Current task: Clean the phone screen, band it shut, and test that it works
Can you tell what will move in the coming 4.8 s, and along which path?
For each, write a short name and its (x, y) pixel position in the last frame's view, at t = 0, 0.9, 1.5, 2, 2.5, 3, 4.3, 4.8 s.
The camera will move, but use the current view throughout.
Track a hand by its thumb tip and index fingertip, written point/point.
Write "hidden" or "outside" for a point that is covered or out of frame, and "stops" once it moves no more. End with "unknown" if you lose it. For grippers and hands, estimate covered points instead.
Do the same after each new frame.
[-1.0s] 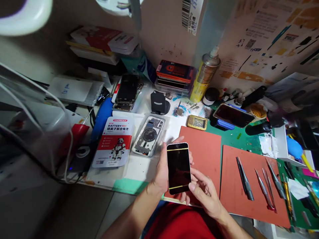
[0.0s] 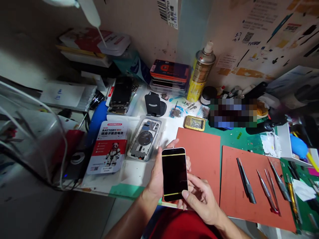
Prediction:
white-edged iPhone with black screen: (175, 174) (175, 175) (178, 186) (181, 198) (184, 203) (183, 204) (197, 205) (185, 166)
left hand: (161, 146)/(179, 141) (163, 147)/(179, 142) (167, 155)/(182, 152) (178, 168)/(186, 161) (193, 183)/(189, 161) (176, 167)/(188, 160) (184, 208)/(189, 182) (190, 169)/(185, 155)
right hand: (183, 193)/(176, 173) (183, 193)/(175, 178) (195, 171)/(192, 165) (195, 169)/(186, 168) (182, 173)/(183, 173) (199, 170)/(190, 166) (214, 208)/(213, 209) (291, 118)/(285, 117)

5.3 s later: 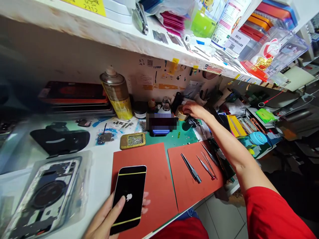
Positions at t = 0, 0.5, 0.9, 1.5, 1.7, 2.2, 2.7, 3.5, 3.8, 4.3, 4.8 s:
white-edged iPhone with black screen: (129, 197) (129, 195) (130, 189) (127, 201) (90, 213) (139, 212) (129, 199) (148, 204) (139, 201) (136, 201) (136, 198)
yellow rubber band: hidden hidden hidden (141, 180) (141, 185) (148, 214) (154, 188) (147, 209) (139, 193) (136, 195) (136, 192)
left hand: (132, 194)/(132, 188) (135, 196)/(132, 181) (132, 194)/(135, 185) (123, 219)/(131, 197) (93, 219)/(100, 205) (140, 225)/(144, 203) (131, 201)/(138, 190) (148, 213)/(147, 193) (127, 189)/(143, 180) (122, 196)/(134, 180) (122, 198)/(137, 178)
right hand: (184, 112)/(183, 114) (189, 106)/(189, 107) (196, 97)/(194, 98) (144, 198)/(148, 159) (180, 157)/(173, 160) outside/(139, 161) (188, 177)/(185, 169) (160, 187)/(154, 168) (151, 184)/(151, 175) (148, 189)/(152, 177) (151, 186)/(150, 176)

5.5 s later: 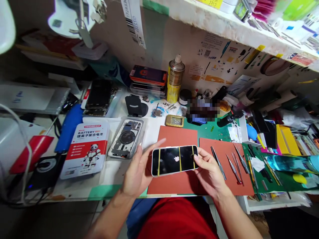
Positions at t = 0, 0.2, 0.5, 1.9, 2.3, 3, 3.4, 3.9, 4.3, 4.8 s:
white-edged iPhone with black screen: (175, 160) (163, 156) (163, 158) (161, 158) (160, 157) (160, 156) (156, 153) (158, 152) (160, 154) (161, 156)
yellow rubber band: (179, 159) (164, 158) (163, 159) (161, 156) (160, 154) (159, 153) (158, 152) (161, 152) (163, 156) (164, 157)
left hand: (144, 144)/(167, 140) (146, 147)/(170, 142) (150, 143)/(173, 147) (148, 144)/(166, 142) (150, 144)/(164, 145) (151, 143)/(163, 144) (147, 141)/(145, 132) (147, 145)/(143, 133) (151, 150)/(149, 136) (150, 151)/(150, 138)
right hand: (193, 156)/(189, 150) (175, 172)/(171, 162) (174, 176)/(166, 169) (168, 177)/(170, 165) (172, 170)/(170, 165) (173, 166)/(169, 163) (170, 170)/(173, 157) (167, 172)/(172, 156) (166, 175)/(173, 156) (167, 176)/(174, 158)

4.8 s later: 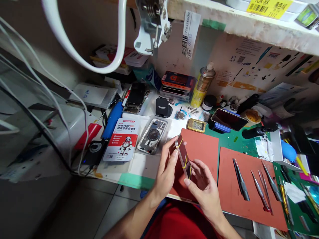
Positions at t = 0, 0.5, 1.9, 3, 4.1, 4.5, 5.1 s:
white-edged iPhone with black screen: (183, 157) (184, 157) (188, 180) (189, 178) (184, 169) (184, 164) (185, 164)
yellow rubber band: (186, 159) (185, 159) (188, 183) (189, 182) (184, 169) (184, 166) (185, 166)
left hand: (175, 151)/(175, 138) (171, 144)/(171, 134) (175, 165)/(185, 156) (174, 173)/(186, 163) (178, 147)/(188, 141) (177, 146)/(187, 139) (178, 145)/(186, 138)
right hand: (187, 179)/(194, 162) (182, 181)/(201, 169) (200, 161)/(197, 166) (205, 169)/(197, 167) (196, 208)/(187, 195) (199, 210)/(192, 205) (187, 213)/(183, 196)

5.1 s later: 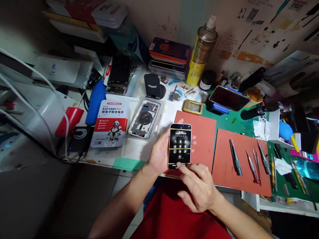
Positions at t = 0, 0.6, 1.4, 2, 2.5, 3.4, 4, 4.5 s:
right hand: (181, 192)/(177, 177) (183, 176)/(185, 159) (187, 179)/(187, 164) (183, 194)/(178, 185) (192, 190)/(187, 186) (191, 184)/(187, 182) (190, 169)/(189, 173) (192, 161)/(183, 167)

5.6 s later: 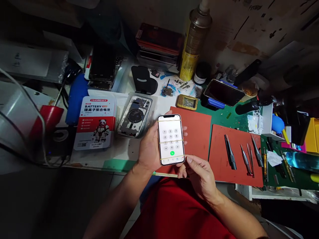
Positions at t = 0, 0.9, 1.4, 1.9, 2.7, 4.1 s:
white-edged iPhone with black screen: (171, 139) (173, 151) (174, 152) (171, 146) (170, 145) (172, 152)
yellow rubber band: (171, 141) (173, 155) (172, 155) (171, 149) (170, 147) (171, 155)
left hand: (159, 122)/(172, 113) (162, 131)/(177, 121) (163, 130)/(177, 121) (160, 125)/(172, 117) (159, 124)/(173, 117) (161, 130)/(175, 121)
right hand: (188, 157)/(178, 165) (196, 144)/(192, 140) (180, 165)/(177, 156) (182, 194)/(176, 190) (182, 194)/(175, 187) (196, 163)/(191, 159)

